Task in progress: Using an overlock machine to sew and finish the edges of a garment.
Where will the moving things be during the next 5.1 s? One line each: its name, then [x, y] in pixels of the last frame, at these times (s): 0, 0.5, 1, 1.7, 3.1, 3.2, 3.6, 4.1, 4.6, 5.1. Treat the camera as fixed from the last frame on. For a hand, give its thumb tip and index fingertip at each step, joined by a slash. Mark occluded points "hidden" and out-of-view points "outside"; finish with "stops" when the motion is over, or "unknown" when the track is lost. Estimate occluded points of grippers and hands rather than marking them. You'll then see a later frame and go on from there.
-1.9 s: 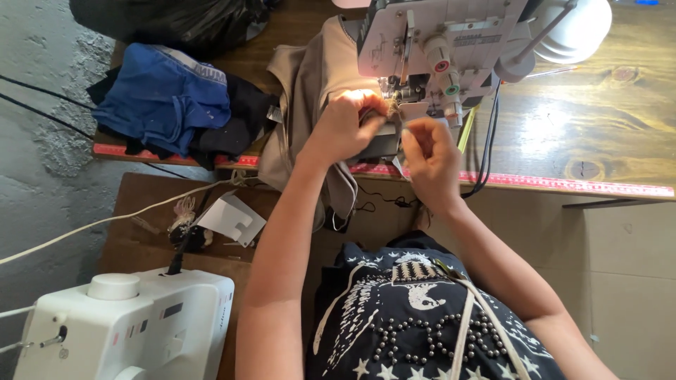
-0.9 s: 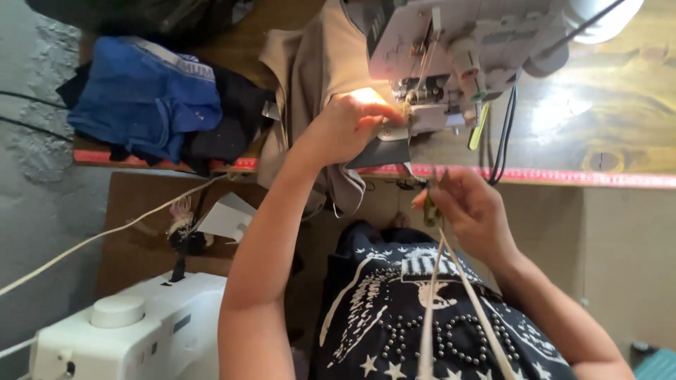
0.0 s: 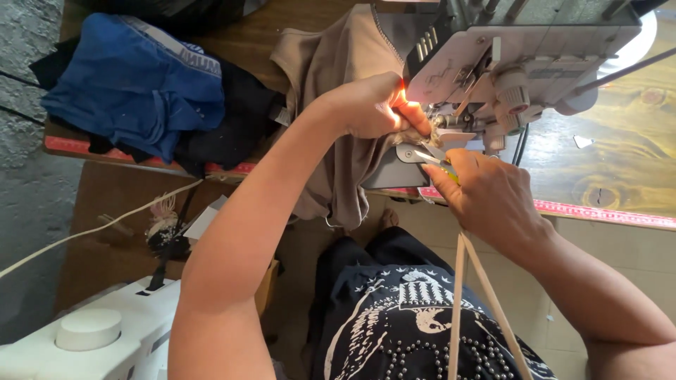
beige garment: [338, 111] [335, 110] [333, 109] [337, 107] [355, 112] [356, 109] [347, 98] [365, 105] [359, 107] [358, 107]
yellow thread snips: [438, 164] [434, 161] [438, 157] [446, 181] [455, 285] stops
left hand: [407, 131]/[432, 138] [407, 134]/[429, 140] [406, 134]/[430, 142] [410, 132]/[435, 141] [422, 137]/[426, 127] [420, 145]/[424, 133] [417, 156]/[425, 123] [433, 158]/[436, 163] [439, 159]/[437, 165] [434, 162]/[436, 161]
right hand: [429, 172]/[451, 164] [425, 169]/[448, 158] [432, 167]/[452, 161] [435, 188]/[451, 187] [431, 153]/[438, 158] [434, 156]/[436, 164] [436, 165]/[439, 174] [449, 164]/[446, 156] [446, 163]/[442, 153] [438, 158]/[437, 148]

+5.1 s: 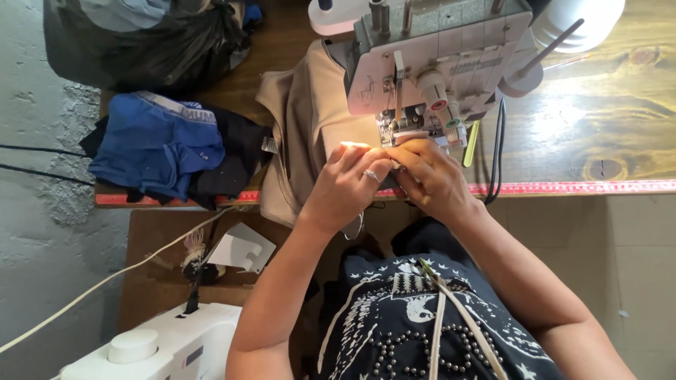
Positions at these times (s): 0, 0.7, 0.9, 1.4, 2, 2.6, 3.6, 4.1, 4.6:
beige garment: [309, 129] [297, 139] [295, 146] [296, 149] [301, 145] [303, 141] [308, 135] stops
left hand: [385, 163]/[388, 163] [378, 158]/[371, 162] [374, 161]/[371, 164] [377, 171]/[370, 177] [383, 183]/[383, 174] [379, 183]/[383, 176] [377, 179]/[386, 168] [376, 177]/[387, 164] [377, 175]/[384, 159]
right hand: [391, 160]/[387, 151] [389, 157]/[394, 157] [390, 157]/[394, 160] [391, 167]/[389, 169] [403, 178]/[397, 175] [410, 173]/[405, 171] [409, 170]/[404, 165] [409, 167]/[404, 162] [410, 162]/[406, 161]

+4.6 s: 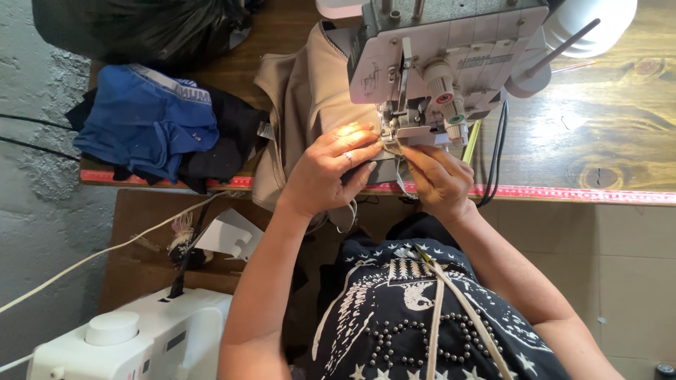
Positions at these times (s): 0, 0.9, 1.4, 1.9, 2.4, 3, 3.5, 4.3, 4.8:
beige garment: [306, 114] [300, 115] [300, 112] [305, 126] [302, 127] [302, 137] [297, 129] [275, 139] [340, 276]
yellow thread snips: [425, 255] [425, 255] [425, 255] [425, 255] [425, 255] [409, 245] [378, 155] [388, 209] [406, 249]
narrow beige fabric strip: [402, 179] [401, 171] [402, 165] [410, 170] [545, 158] [553, 128] stops
left hand: [375, 164]/[383, 147] [376, 161]/[380, 137] [377, 157]/[378, 136] [367, 108]/[344, 103] [350, 98]/[346, 97] [357, 102]/[350, 101] [331, 123]/[326, 127] [260, 173]/[251, 185] outside
right hand: [409, 152]/[405, 151] [406, 141]/[411, 139] [404, 162]/[409, 162] [420, 171]/[416, 162] [598, 124]/[601, 117] [416, 264]/[407, 237] [377, 162]/[355, 169] [381, 193]/[372, 229] [319, 245]/[310, 228]

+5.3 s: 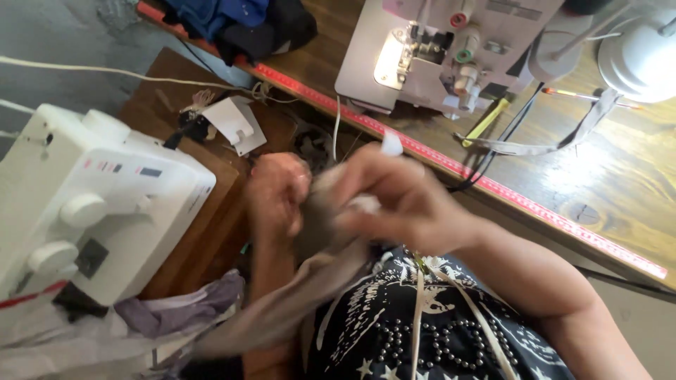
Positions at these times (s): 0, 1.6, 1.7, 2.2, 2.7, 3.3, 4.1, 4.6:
beige garment: [312, 269] [278, 60] [284, 37] [347, 72] [332, 62] [325, 45] [362, 77] [357, 71]
left hand: [296, 195]/[302, 178] outside outside [383, 58]/[389, 53] [379, 90]/[381, 54] [370, 92]/[384, 41] [393, 39]/[388, 34] [397, 77]/[396, 39]
right hand: [330, 229]/[335, 213] [393, 68]/[398, 68] [393, 57]/[399, 57] [404, 20]/[406, 16] outside [378, 19]/[366, 47] [415, 84]/[404, 104] [403, 92]/[391, 109]

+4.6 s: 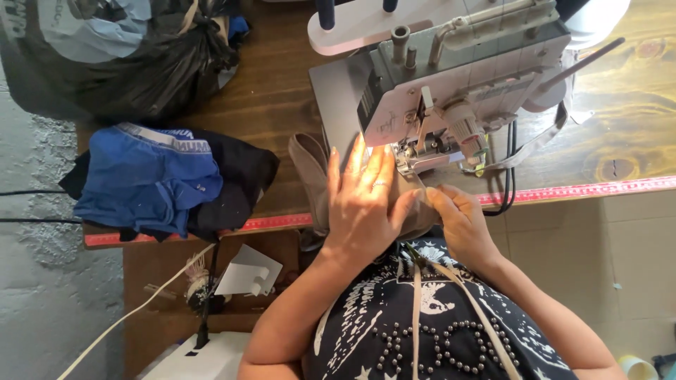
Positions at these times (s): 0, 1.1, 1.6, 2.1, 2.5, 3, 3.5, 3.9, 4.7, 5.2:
beige garment: [370, 201] [371, 201] [388, 206] [369, 217] [381, 219] [396, 219] [395, 218] [393, 214] [389, 211] [389, 203]
left hand: [418, 191]/[390, 155] [415, 187]/[385, 148] [422, 190]/[391, 147] [411, 193]/[392, 165] [408, 199]/[396, 164] [410, 199]/[397, 161] [412, 203]/[396, 159] [415, 215]/[394, 154] [426, 203]/[394, 153] [427, 205]/[389, 145]
right hand: [422, 190]/[423, 214] [351, 84]/[354, 86] [331, 101]/[321, 99] [419, 200]/[414, 198] [429, 212]/[423, 216] [431, 210]/[423, 217] [432, 208]/[424, 218] [432, 206]/[423, 215] [434, 209]/[428, 213] [429, 214]/[424, 220]

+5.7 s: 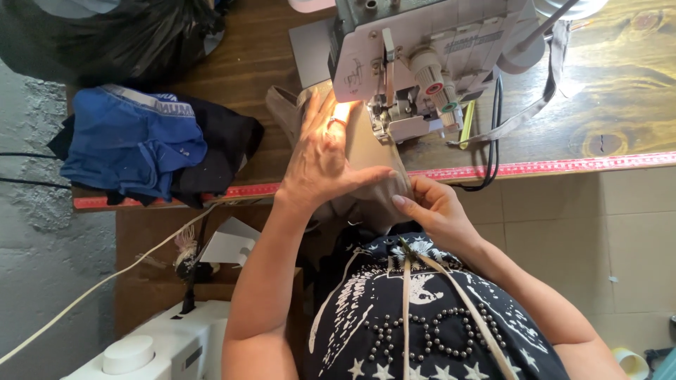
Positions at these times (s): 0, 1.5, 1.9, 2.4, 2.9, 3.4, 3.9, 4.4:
beige garment: [359, 164] [357, 160] [354, 159] [349, 161] [358, 159] [353, 155] stops
left hand: [395, 177]/[360, 101] [385, 181]/[348, 103] [381, 174]/[352, 83] [380, 158]/[329, 84] [390, 181]/[350, 98] [385, 173]/[349, 99] [379, 162]/[337, 83] [394, 179]/[357, 98]
right hand: [389, 195]/[393, 197] [401, 206]/[396, 207] [398, 220]/[397, 222] [398, 213]/[389, 208] [402, 207]/[391, 200] [401, 201]/[393, 196] [400, 192]/[395, 195] [408, 184]/[403, 188]

